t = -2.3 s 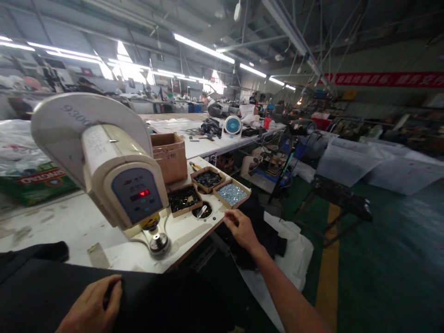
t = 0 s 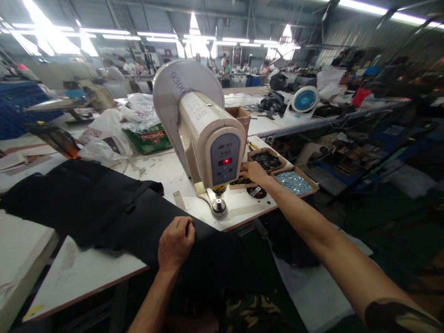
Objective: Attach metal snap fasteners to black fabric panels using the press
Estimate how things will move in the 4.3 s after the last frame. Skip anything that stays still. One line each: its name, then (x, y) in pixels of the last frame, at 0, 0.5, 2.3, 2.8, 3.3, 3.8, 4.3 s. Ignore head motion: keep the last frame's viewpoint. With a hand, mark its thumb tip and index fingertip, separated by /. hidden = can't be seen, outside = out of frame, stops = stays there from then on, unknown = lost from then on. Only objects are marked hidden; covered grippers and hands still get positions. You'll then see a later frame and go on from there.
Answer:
dark metal snap cap: (241, 169) (222, 195) hidden hidden hidden hidden hidden
silver snap fastener piece: hidden hidden (296, 177) (293, 174) (221, 198) (218, 201) (242, 189)
right hand: (241, 174)/(240, 172) (222, 201)/(221, 193) (296, 179)/(294, 180) (292, 173)/(290, 174) (221, 199)/(220, 199) (220, 201)/(220, 202) (242, 193)/(244, 185)

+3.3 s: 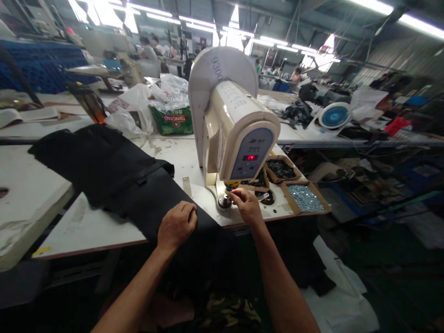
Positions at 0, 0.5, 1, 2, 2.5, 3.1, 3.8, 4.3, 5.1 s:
black fabric panel: (139, 194) (140, 195) (141, 193) (141, 196) (141, 196) (141, 196) (141, 196) (141, 196) (157, 193)
silver snap fastener piece: (230, 194) (226, 196) (252, 191) (237, 193) (229, 194) (226, 196) (226, 194) hidden hidden
left hand: (193, 212)/(195, 211) (193, 212)/(195, 211) (194, 212)/(195, 211) (194, 212)/(195, 211) (193, 212)/(195, 211) (193, 212)/(194, 211) (193, 212)/(195, 211) (188, 210)/(194, 205) (214, 226)/(219, 208)
right hand: (229, 195)/(229, 195) (228, 197)/(227, 198) (253, 194)/(255, 187) (279, 218)/(275, 215) (230, 195)/(230, 196) (226, 196)/(228, 197) (227, 194)/(227, 194) (208, 231)/(216, 216) (239, 250)/(235, 241)

